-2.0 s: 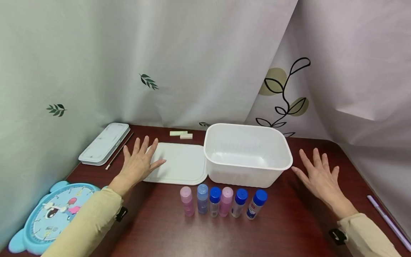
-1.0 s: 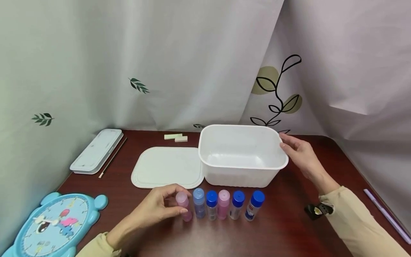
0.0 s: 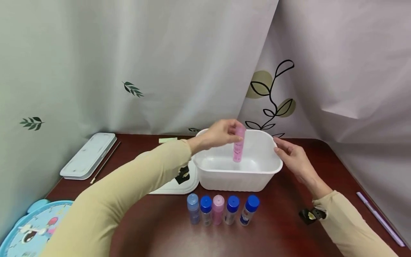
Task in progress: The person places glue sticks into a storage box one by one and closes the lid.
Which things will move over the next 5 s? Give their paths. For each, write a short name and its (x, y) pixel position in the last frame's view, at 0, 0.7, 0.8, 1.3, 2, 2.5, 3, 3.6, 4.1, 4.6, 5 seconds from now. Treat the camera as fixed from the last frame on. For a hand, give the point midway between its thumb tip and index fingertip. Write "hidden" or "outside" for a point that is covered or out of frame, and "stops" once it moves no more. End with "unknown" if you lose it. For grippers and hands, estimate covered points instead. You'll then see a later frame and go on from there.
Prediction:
pink glue stick: (239, 144) (251, 155) stops
light blue glue stick: (193, 208) (193, 208) (193, 208) (193, 208) (193, 208) (194, 208) (208, 143) (251, 161) (257, 165) (263, 165) (263, 165)
left hand: (241, 136) (253, 150) (254, 151) (254, 148) (204, 183) (192, 205) (205, 133) (254, 158) (261, 164) (249, 157) (212, 186)

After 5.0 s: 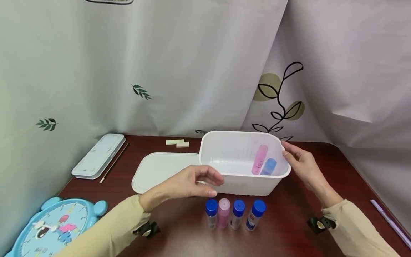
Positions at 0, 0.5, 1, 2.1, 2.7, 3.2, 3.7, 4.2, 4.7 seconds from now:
clear glue stick with blue cap: (212, 213) (211, 214) (205, 179) (246, 157) (245, 159) (245, 159) (243, 162) stops
left hand: (218, 189) (210, 215) (205, 170) (247, 152) (246, 155) (246, 151) (235, 166) (223, 212) (222, 201)

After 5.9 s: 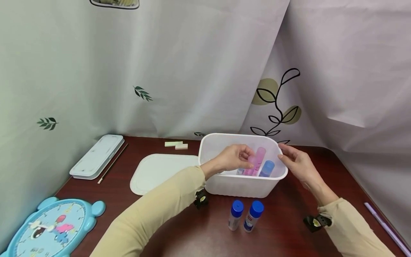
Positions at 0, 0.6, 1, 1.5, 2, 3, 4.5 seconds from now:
clear glue stick with blue cap: (236, 215) (236, 215) (236, 215) (236, 215) (227, 174) (230, 155) (229, 157)
left hand: (252, 164) (250, 164) (239, 185) (240, 215) (228, 163) (231, 150) (263, 206)

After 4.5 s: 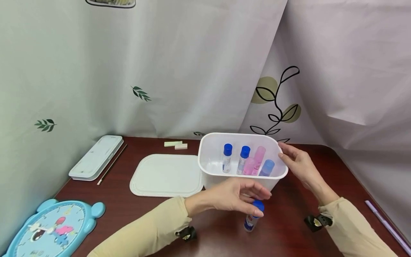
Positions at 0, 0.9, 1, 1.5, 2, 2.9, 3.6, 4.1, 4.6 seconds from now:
clear glue stick with blue cap: (253, 216) (239, 162) (232, 152) (227, 157) (228, 163) stops
left hand: (263, 206) (242, 152) (235, 141) (229, 149) (232, 162) (223, 151) (140, 156) (132, 166) (129, 159)

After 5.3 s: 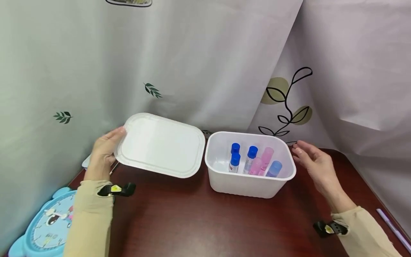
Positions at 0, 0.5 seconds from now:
white plastic box lid: (160, 145) (181, 134)
left hand: (119, 129) (128, 113)
right hand: (296, 147) (267, 146)

